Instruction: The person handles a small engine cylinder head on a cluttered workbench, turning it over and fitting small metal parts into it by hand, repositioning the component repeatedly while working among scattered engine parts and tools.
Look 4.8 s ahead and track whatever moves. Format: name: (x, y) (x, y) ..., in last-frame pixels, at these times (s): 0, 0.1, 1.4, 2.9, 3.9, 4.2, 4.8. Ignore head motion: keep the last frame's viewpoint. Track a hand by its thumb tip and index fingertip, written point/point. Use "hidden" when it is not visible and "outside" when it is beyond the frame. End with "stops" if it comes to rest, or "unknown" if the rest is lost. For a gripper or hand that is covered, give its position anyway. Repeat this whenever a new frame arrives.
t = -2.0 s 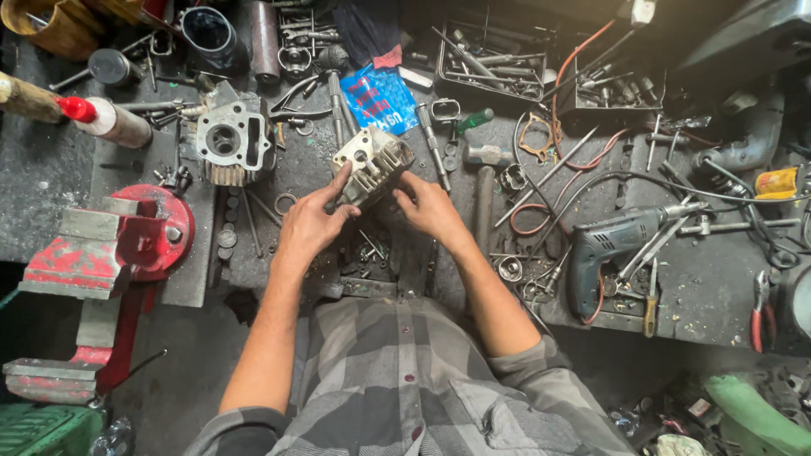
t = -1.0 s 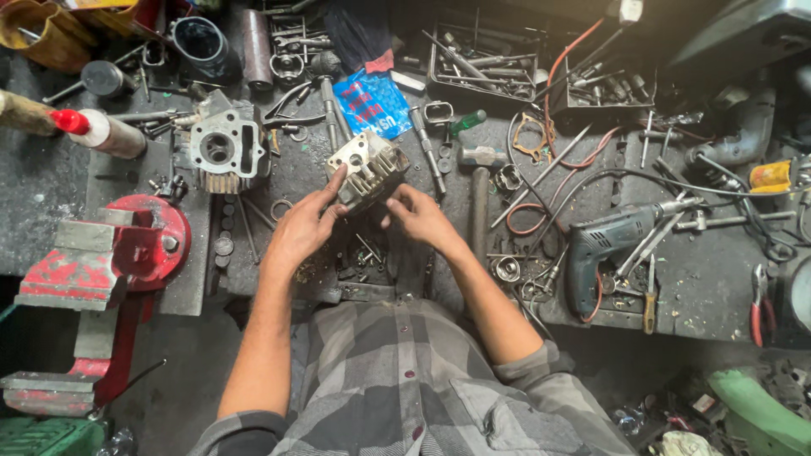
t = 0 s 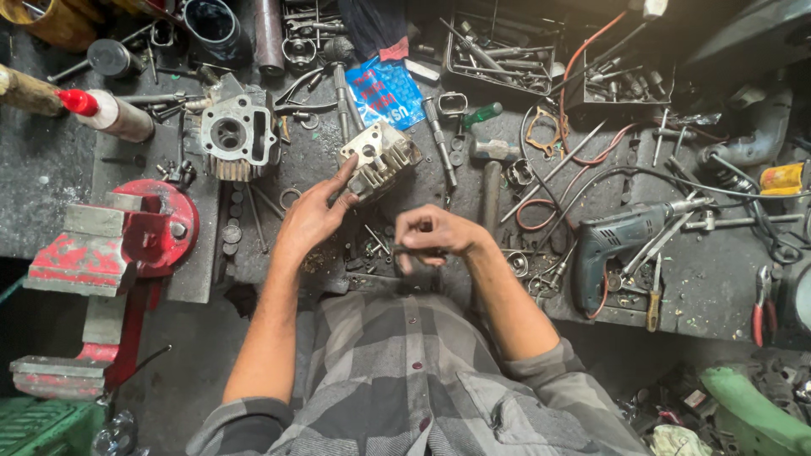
finned engine cylinder head: (379, 158) (378, 159) (404, 163) (381, 155) stops
small metal wrench: hidden hidden (459, 225) (410, 189) (403, 186) (404, 183) (405, 179)
left hand: (355, 198)/(353, 154) (356, 199)/(353, 155) (345, 181)/(334, 167) (401, 150)/(379, 126) stops
right hand: (407, 239)/(405, 246) (399, 220)/(401, 226) (456, 231)/(457, 227) (406, 195)/(411, 190) (408, 194)/(414, 183) (407, 188)/(415, 181) (405, 187)/(412, 180)

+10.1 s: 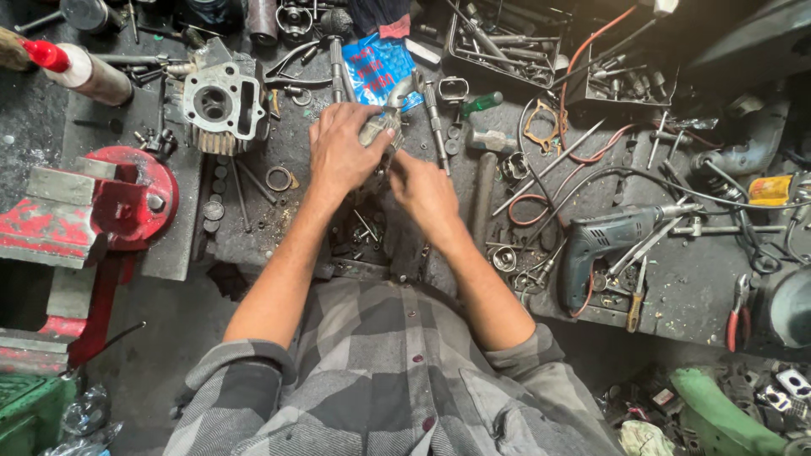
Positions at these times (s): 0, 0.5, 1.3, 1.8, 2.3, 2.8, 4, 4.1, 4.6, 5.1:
small metal wrench: (392, 160) (396, 162) (407, 172) (407, 176) (401, 164) (399, 165) (397, 169) (396, 172) (398, 177) (390, 179)
left hand: (391, 135)/(377, 111) (390, 134)/(377, 111) (396, 108)/(383, 103) (396, 109)/(381, 102) (396, 108)/(383, 100) (395, 108)/(383, 102) (385, 118)/(379, 109) stops
right hand: (393, 171)/(402, 165) (394, 169)/(400, 165) (409, 179)/(405, 155) (402, 183)/(398, 161) (407, 187)/(401, 157) (411, 185)/(402, 160) (401, 182)/(395, 166) (404, 180)/(400, 165) (405, 187)/(400, 176) (397, 181)/(397, 189)

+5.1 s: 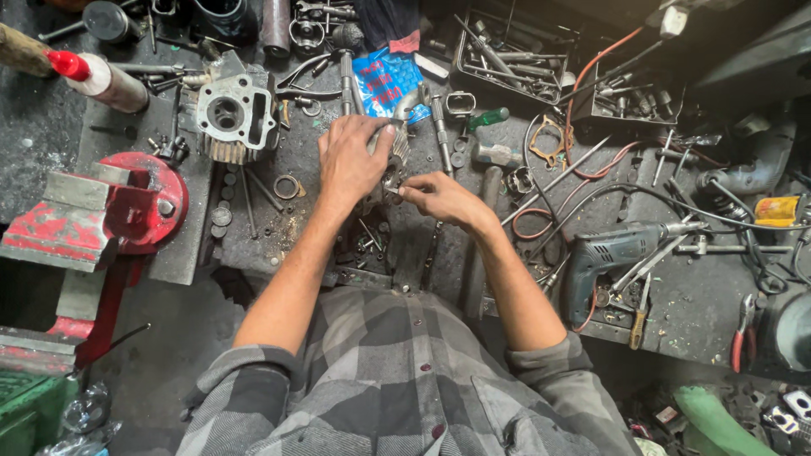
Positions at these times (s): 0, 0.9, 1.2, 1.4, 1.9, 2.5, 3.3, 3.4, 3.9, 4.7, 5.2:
small metal wrench: (397, 190) (403, 180) (401, 172) (398, 169) (396, 175) (404, 184) (396, 186) stops
right hand: (403, 193)/(403, 200) (402, 191)/(403, 182) (405, 185)/(406, 178) (404, 185)/(403, 177) (406, 182)/(408, 178) (398, 192)/(406, 186) (398, 193)/(405, 193) (399, 189)/(406, 187) (397, 189)/(404, 200) (398, 190)/(401, 193) (399, 190)/(403, 192)

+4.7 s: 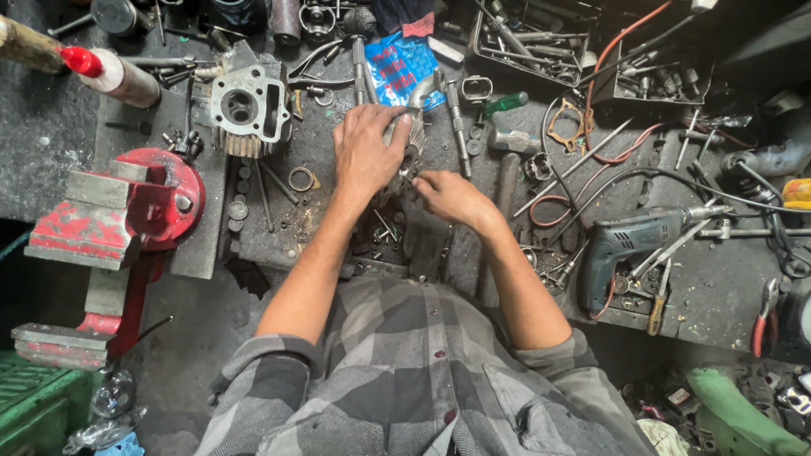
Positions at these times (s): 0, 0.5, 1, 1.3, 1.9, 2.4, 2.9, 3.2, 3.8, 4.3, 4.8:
small metal wrench: (413, 179) (415, 175) (412, 177) (416, 197) (416, 176) (420, 174) (419, 172) (417, 171) (412, 174) (411, 175) (417, 169)
right hand: (417, 181)/(419, 184) (418, 181)/(420, 182) (418, 181)/(423, 182) (411, 202)/(415, 197) (419, 178)/(427, 176) (420, 175)/(429, 176) (417, 172)/(428, 174) (415, 175)/(426, 177) (412, 178)/(421, 183) (416, 177)/(417, 184) (421, 170)/(419, 177)

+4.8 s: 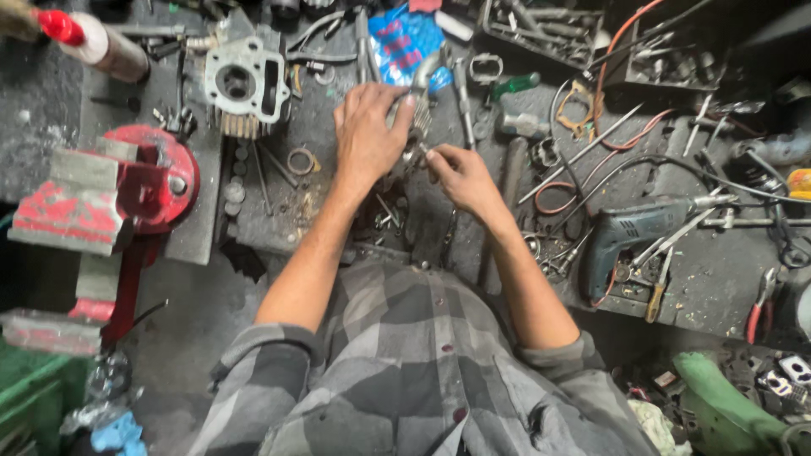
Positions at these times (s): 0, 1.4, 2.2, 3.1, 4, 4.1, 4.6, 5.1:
right hand: (428, 153)/(426, 161) (416, 164)/(423, 165) (420, 161)/(424, 159) (417, 166)/(418, 159) (429, 177)/(437, 155) (425, 179)/(431, 157) (428, 172)/(437, 160) (431, 168)/(439, 157)

